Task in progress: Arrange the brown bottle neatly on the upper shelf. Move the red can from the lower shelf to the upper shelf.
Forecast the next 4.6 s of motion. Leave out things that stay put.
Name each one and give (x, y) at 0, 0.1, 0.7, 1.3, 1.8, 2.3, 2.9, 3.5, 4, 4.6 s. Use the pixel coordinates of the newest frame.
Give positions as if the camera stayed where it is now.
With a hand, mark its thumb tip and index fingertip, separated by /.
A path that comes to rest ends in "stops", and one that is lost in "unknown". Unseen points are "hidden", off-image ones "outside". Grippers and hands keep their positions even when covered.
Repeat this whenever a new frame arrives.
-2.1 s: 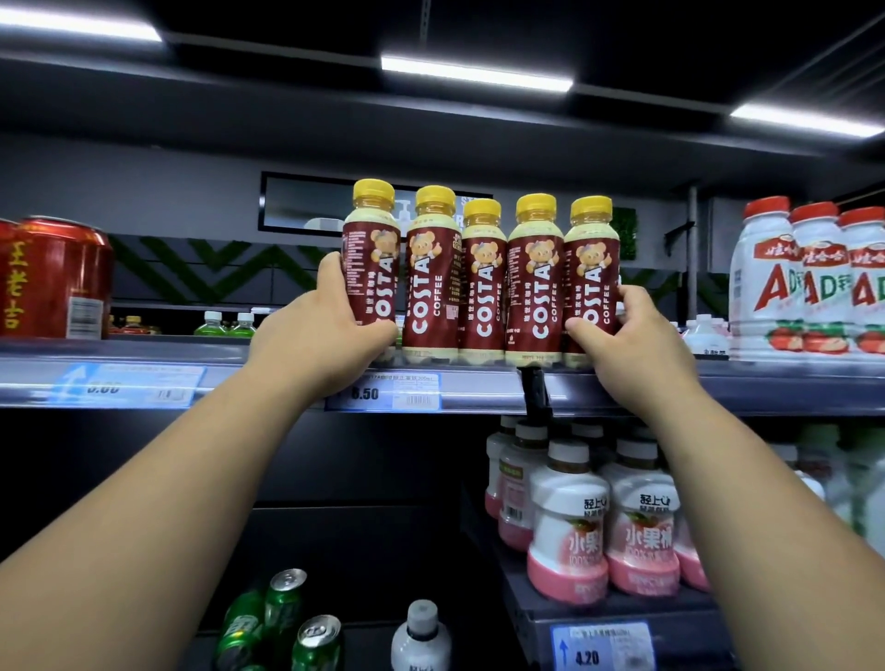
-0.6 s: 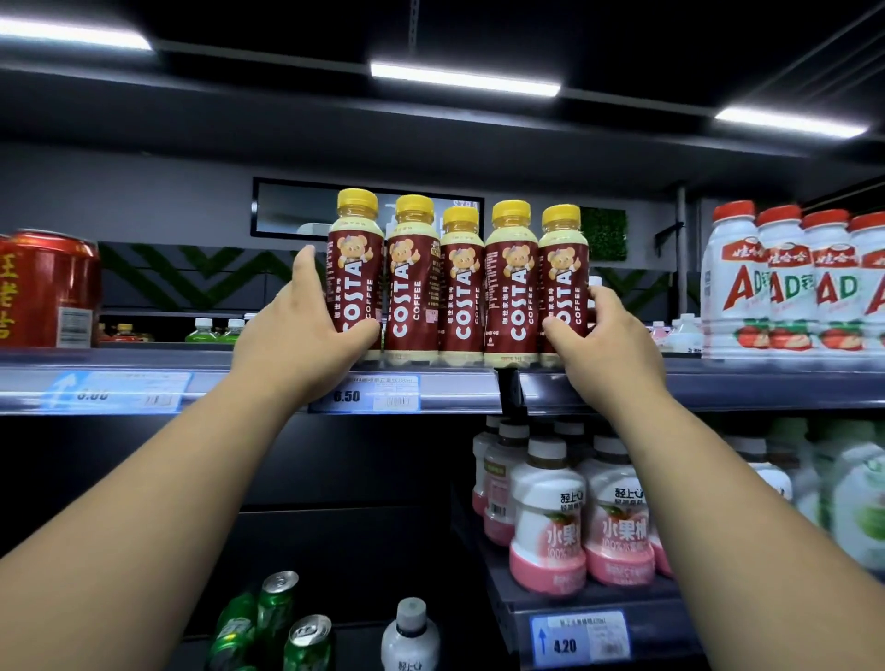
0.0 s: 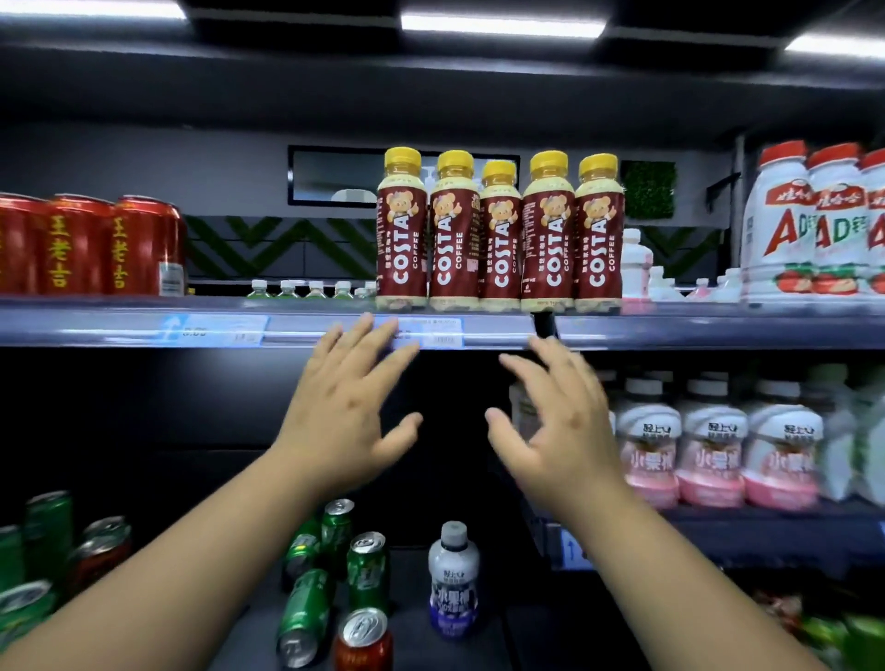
red herbal tea can: (364, 646) (364, 646) (364, 646) (364, 646) outside (193, 572) (119, 526) (119, 524) (33, 495) outside
red herbal tea can: (100, 556) (100, 556) (100, 556) (100, 556) (100, 556) (100, 556) (84, 577) (98, 563) outside outside
left hand: (418, 413)/(410, 348) (394, 464)/(401, 408) outside outside outside/(156, 644) (55, 566)/(73, 544) (75, 567)/(102, 526) (89, 572)/(120, 512) outside outside
right hand: (493, 410)/(502, 357) (449, 466)/(451, 408) outside/(254, 654) outside outside/(358, 600) (169, 584)/(211, 519) (105, 521)/(136, 474) (97, 527)/(143, 471) (3, 491)/(77, 420) outside

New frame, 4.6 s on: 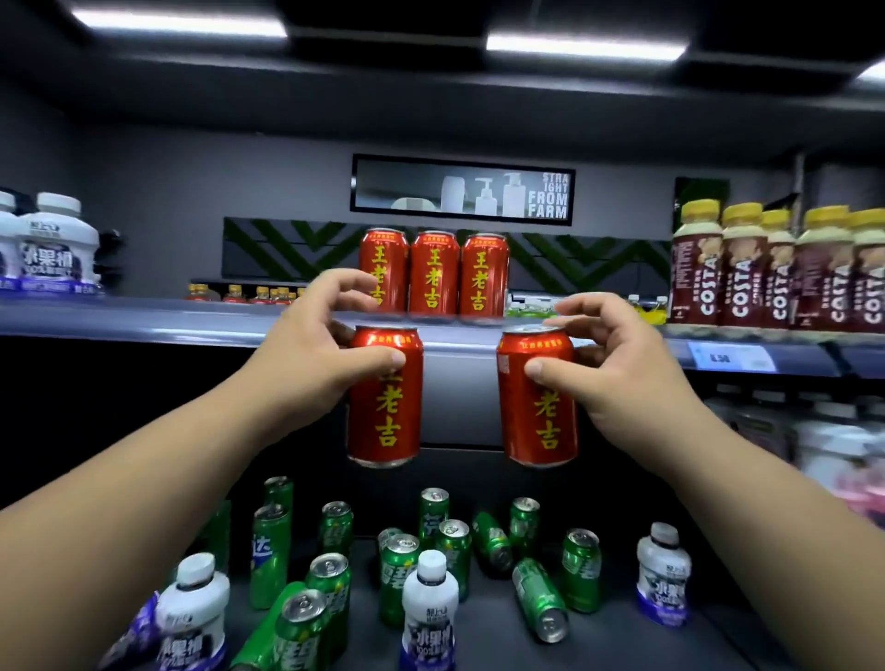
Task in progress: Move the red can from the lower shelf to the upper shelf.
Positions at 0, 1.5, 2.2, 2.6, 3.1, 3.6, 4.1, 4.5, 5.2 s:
red herbal tea can: (536, 397) (516, 278) (567, 278) (611, 281) (620, 283) (611, 282) stops
red herbal tea can: (384, 396) (334, 270) (382, 270) (441, 274) stops
red herbal tea can: (384, 270) (384, 270) (384, 270) (479, 278) stops
red herbal tea can: (434, 273) (434, 273) (434, 273) (434, 273) (434, 273) (434, 273) (434, 273) (434, 273) (520, 282)
red herbal tea can: (484, 275) (484, 275) (484, 275) (561, 281) (561, 282) (559, 283) (561, 283) (585, 285) (583, 287)
left hand: (408, 354)/(380, 281) (354, 266)/(319, 225) (397, 265)/(360, 224) (453, 269)/(416, 226) (459, 281)/(415, 222) stops
right hand: (528, 370)/(552, 312) (503, 282)/(550, 243) (552, 286)/(587, 251) (595, 285)/(625, 249) (595, 287)/(634, 247) (545, 246)/(566, 233) (547, 269)/(551, 253) (567, 272)/(572, 246) (508, 276)/(519, 247)

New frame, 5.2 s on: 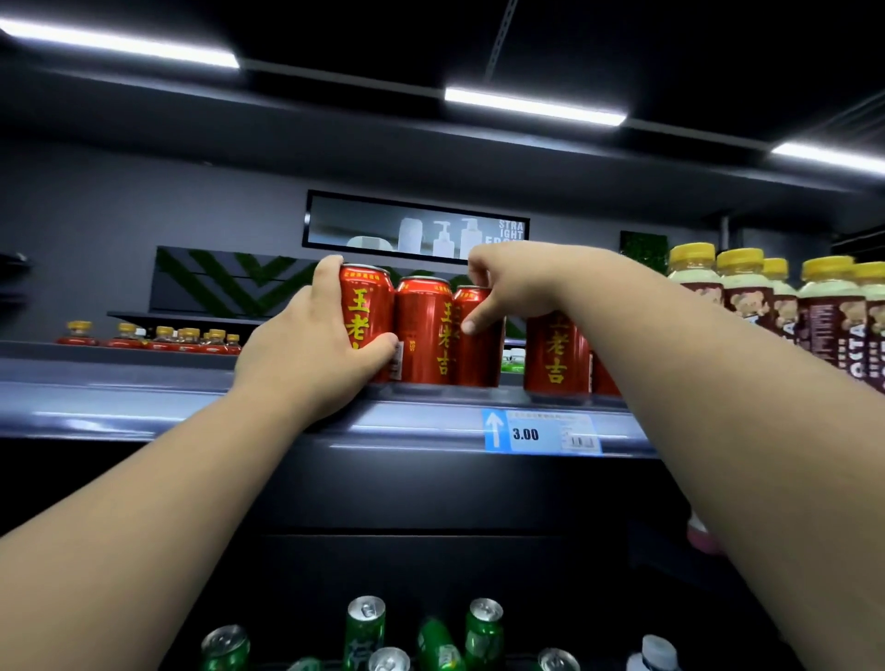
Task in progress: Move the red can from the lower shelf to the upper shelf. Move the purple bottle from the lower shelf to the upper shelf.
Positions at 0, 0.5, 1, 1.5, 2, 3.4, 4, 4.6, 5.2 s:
red herbal tea can: (607, 362) (607, 362) (607, 362) (607, 362) (607, 362) (634, 343) (612, 343) stops
red herbal tea can: (477, 336) (489, 336) (494, 335) stops
left hand: (393, 330)/(336, 252) (392, 329)/(333, 250) (392, 329)/(332, 250) (393, 333)/(333, 251) (393, 326)/(335, 248) (398, 327)/(349, 244) (414, 521)/(370, 403) outside outside
right hand: (461, 327)/(476, 290) (472, 316)/(493, 291) (485, 308)/(478, 279) (423, 342)/(398, 275) (425, 306)/(420, 281) (561, 376)/(614, 313) (546, 542)/(583, 434) outside outside

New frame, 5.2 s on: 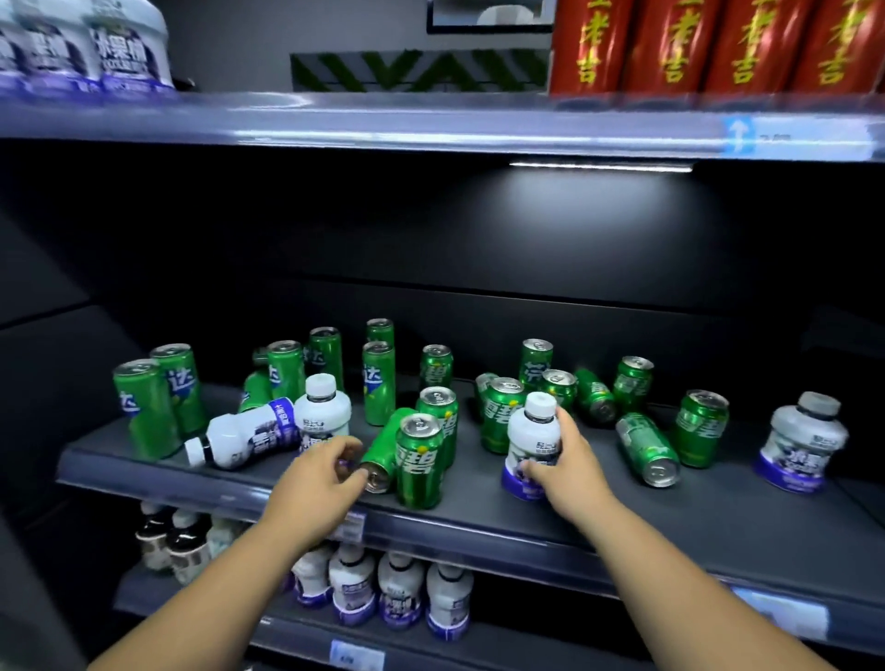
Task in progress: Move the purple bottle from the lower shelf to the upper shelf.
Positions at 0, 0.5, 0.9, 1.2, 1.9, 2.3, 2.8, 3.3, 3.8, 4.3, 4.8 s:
white and purple juice bottle: (532, 445) (461, 439) (460, 440) (450, 387) (388, 67) outside (237, 4) (201, 22) (203, 22) (195, 19) (180, 18)
white and purple juice bottle: (322, 416) (322, 425) (327, 425) (337, 383) (247, 120) outside (220, 25) (184, 33) (180, 31) (183, 31) (170, 32)
left hand: (365, 475)/(364, 451) (325, 450)/(295, 396) (340, 447)/(317, 411) (350, 410)/(322, 362) (261, 149)/(222, 80) (153, 10)/outside (222, 29)/outside (194, 54)/outside (190, 54)/outside (185, 53)/outside (179, 76)/(126, 3)
right hand: (523, 472)/(545, 411) (449, 462)/(480, 406) (449, 464)/(485, 409) (443, 417)/(474, 350) (386, 126)/outside outside (229, 31)/outside (200, 38)/(257, 10) (203, 46)/outside (204, 47)/outside (192, 59)/outside

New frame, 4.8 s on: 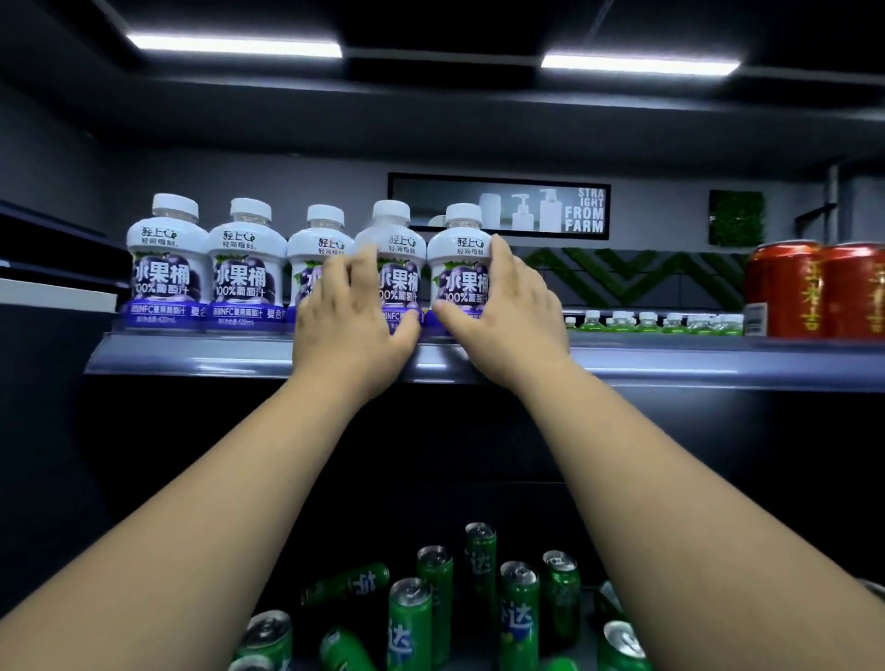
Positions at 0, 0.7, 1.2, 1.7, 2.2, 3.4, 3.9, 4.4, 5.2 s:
white and purple juice bottle: outside outside outside outside (540, 609) outside outside outside (669, 369)
white and purple juice bottle: outside outside outside outside outside outside outside outside (839, 377)
left hand: (410, 311)/(367, 249) outside/(384, 663) outside outside (570, 640)/(530, 572) outside outside outside (741, 382)/(651, 334)
right hand: (438, 299)/(499, 235) outside/(439, 621) outside outside (626, 657)/(617, 611) outside outside outside (840, 405)/(796, 355)

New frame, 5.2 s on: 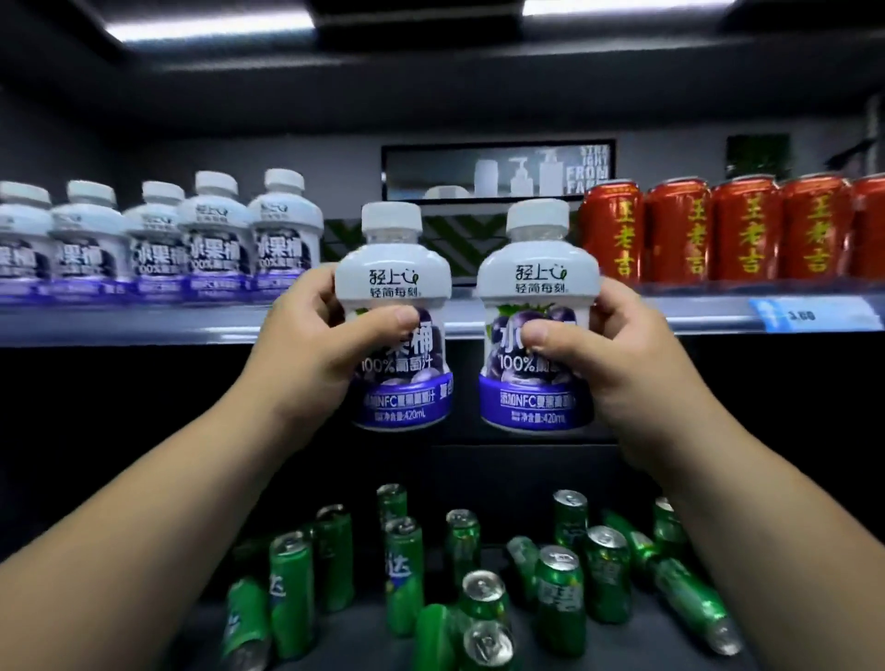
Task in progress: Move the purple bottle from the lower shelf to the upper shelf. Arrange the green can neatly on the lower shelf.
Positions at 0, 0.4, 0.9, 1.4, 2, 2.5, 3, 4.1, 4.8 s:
white and purple juice bottle: (393, 317) (373, 209) (395, 233) (372, 233) (363, 232) (359, 232) stops
white and purple juice bottle: (536, 315) (461, 188) (461, 232) (450, 231) (427, 231) stops
left hand: (409, 323)/(392, 284) (402, 203)/(353, 177) (410, 223)/(360, 191) (401, 257)/(345, 178) (383, 260)/(351, 188) (376, 261)/(353, 198) (376, 260)/(352, 195) (413, 292)/(402, 257) (635, 610)/(619, 572)
right hand: (529, 343)/(531, 297) (427, 193)/(491, 164) (437, 237)/(473, 229) (428, 255)/(480, 232) (413, 268)/(460, 225) (412, 269)/(453, 215) (414, 267)/(455, 214) (467, 322)/(493, 252) (698, 634)/(673, 554)

